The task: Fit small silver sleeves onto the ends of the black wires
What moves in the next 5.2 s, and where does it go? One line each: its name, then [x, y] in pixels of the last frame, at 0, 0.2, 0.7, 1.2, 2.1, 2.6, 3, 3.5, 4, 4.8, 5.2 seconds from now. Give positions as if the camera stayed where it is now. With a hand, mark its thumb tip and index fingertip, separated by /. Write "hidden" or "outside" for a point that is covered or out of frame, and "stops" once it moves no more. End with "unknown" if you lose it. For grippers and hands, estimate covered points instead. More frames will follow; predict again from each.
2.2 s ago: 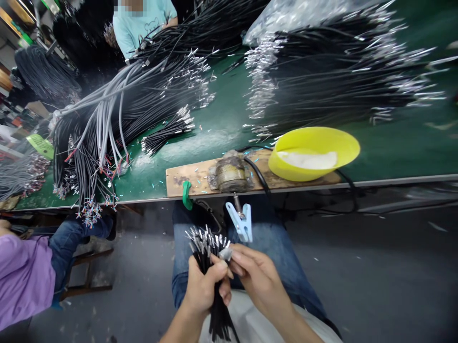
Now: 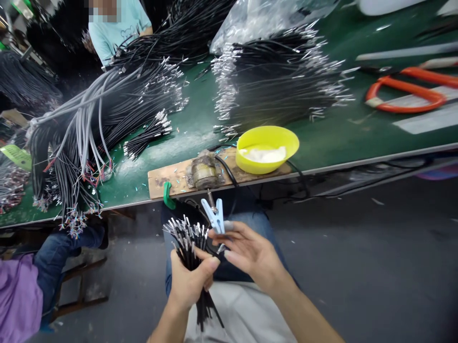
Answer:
bundle of black wires with silver tips: [195, 267] [194, 269] [193, 266] [187, 255] [186, 245] [188, 245] [189, 255] [198, 274] [186, 264] [187, 246] [193, 262]
left hand: [218, 253]/[209, 269] [213, 251]/[204, 270] [205, 246]/[200, 258] [216, 260]/[209, 261] [216, 243]/[212, 246] [218, 238]/[214, 245] [215, 255]/[209, 257] [209, 257]/[208, 271] [220, 266]/[211, 266] [217, 240]/[211, 245] [213, 254]/[207, 260]
right hand: [222, 248]/[217, 228] [211, 249]/[215, 238] [210, 247]/[212, 252] [213, 221]/[216, 231] [214, 194]/[202, 204] [218, 195]/[203, 207] [229, 215]/[228, 234] [214, 257]/[215, 261] [222, 212]/[220, 232] [221, 199]/[205, 212] [221, 222]/[221, 237]

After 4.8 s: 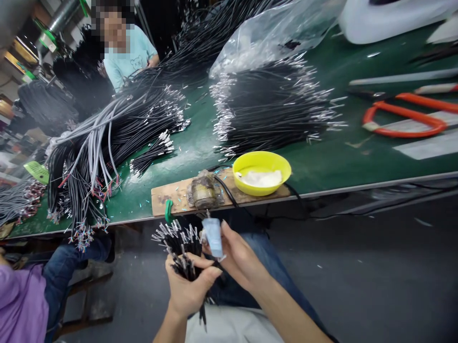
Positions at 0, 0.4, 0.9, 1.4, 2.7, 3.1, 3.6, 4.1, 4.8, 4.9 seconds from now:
bundle of black wires with silver tips: [188, 267] [195, 285] [197, 300] [212, 313] [212, 307] [211, 311] [199, 288] [207, 286] [177, 287] [181, 296]
left hand: [217, 263]/[212, 268] [215, 278]/[210, 284] [211, 278]/[210, 275] [233, 312]/[215, 305] [227, 297]/[221, 305] [225, 293]/[226, 319] [179, 251]/[189, 263] [190, 269]/[204, 264] [178, 263]/[187, 270] [186, 280]/[198, 287]
right hand: [220, 221]/[205, 233] [222, 244]/[223, 259] [210, 267]/[214, 268] [206, 279]/[207, 282] [211, 270]/[210, 276] [211, 278]/[210, 281] [222, 293]/[220, 287] [237, 283]/[222, 286] [216, 290]/[217, 293] [212, 283]/[213, 287]

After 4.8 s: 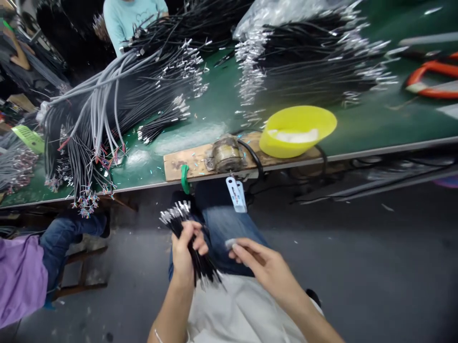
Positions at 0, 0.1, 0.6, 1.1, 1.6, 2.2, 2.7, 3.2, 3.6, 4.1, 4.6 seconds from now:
bundle of black wires with silver tips: [191, 243] [196, 250] [202, 255] [212, 248] [198, 236] [204, 234] [206, 243] [201, 233] [204, 224] [209, 238] [214, 250]
left hand: [193, 221]/[200, 229] [203, 235]/[211, 243] [215, 236]/[209, 247] [224, 229]/[223, 247] [212, 221]/[218, 235] [215, 219]/[222, 225] [224, 227]/[216, 239] [238, 232]/[230, 238] [241, 222]/[235, 228] [243, 236]/[239, 239] [240, 242]/[233, 243]
right hand: [230, 245]/[226, 249] [227, 239]/[225, 244] [226, 229]/[229, 251] [231, 224]/[232, 234] [264, 213]/[263, 221] [262, 141]/[270, 146] [230, 229]/[231, 235] [239, 176]/[244, 199] [232, 173]/[237, 194] [257, 191]/[255, 215] [231, 232]/[236, 248]

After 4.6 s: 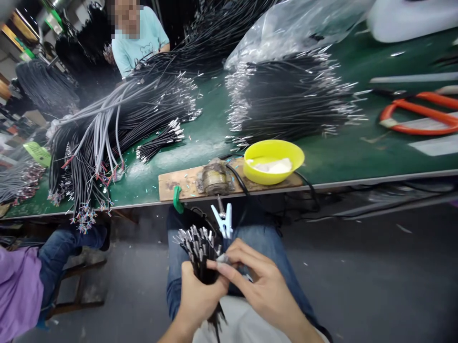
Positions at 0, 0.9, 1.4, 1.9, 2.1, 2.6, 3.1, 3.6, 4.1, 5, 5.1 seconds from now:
bundle of black wires with silver tips: [205, 274] [203, 279] [202, 280] [199, 280] [200, 280] [194, 273] [198, 273] [198, 267] [197, 264] [189, 247] [191, 247]
left hand: [229, 268]/[224, 268] [212, 263]/[215, 277] [213, 264]/[217, 280] [213, 261]/[210, 276] [216, 260]/[210, 276] [213, 252]/[209, 268] [212, 262]/[212, 271] [213, 255]/[208, 266] [218, 258]/[213, 267] [221, 246]/[215, 248] [223, 245]/[217, 248]
right hand: [217, 259]/[223, 276] [221, 252]/[223, 275] [222, 260]/[217, 265] [222, 258]/[226, 274] [224, 259]/[224, 273] [232, 257]/[228, 259] [229, 260]/[227, 273] [225, 256]/[226, 268] [231, 254]/[226, 253] [221, 200]/[215, 215] [220, 200]/[217, 215]

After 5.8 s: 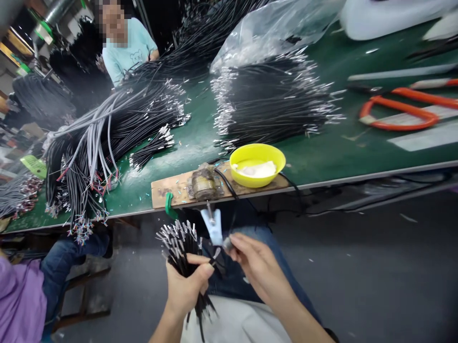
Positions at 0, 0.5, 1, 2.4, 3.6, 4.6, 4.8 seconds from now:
bundle of black wires with silver tips: [188, 270] [203, 286] [198, 290] [203, 290] [194, 287] [195, 293] [197, 291]
left hand: [210, 262]/[210, 260] [228, 275]/[224, 287] [216, 276]/[210, 282] [222, 276]/[217, 292] [208, 267]/[208, 280] [209, 270]/[206, 284] [207, 272]/[211, 290]
right hand: [228, 235]/[231, 254] [210, 269]/[211, 278] [217, 264]/[221, 281] [220, 260]/[228, 277] [219, 266]/[211, 273] [214, 268]/[217, 278] [215, 266]/[218, 280]

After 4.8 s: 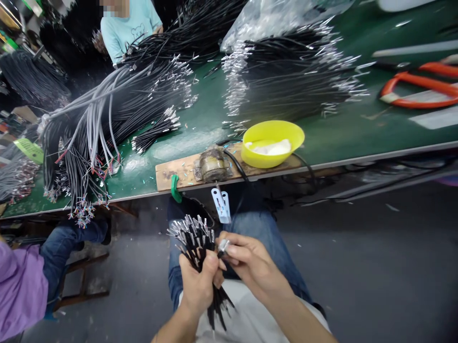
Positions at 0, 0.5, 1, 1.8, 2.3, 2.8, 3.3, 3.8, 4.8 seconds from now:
bundle of black wires with silver tips: [203, 267] [206, 265] [193, 254] [196, 251] [196, 252] [197, 257] stops
left hand: [214, 248]/[216, 266] [222, 247]/[219, 264] [206, 234]/[207, 248] [211, 238]/[208, 249] [215, 231]/[204, 242] [215, 236]/[203, 244] [210, 235]/[205, 250] [213, 238]/[207, 249] [228, 253]/[220, 264]
right hand: [221, 243]/[225, 256] [227, 236]/[229, 252] [235, 238]/[231, 243] [220, 233]/[215, 237] [220, 231]/[224, 246] [220, 237]/[227, 254] [226, 238]/[225, 243] [218, 239]/[222, 251] [223, 230]/[234, 251]

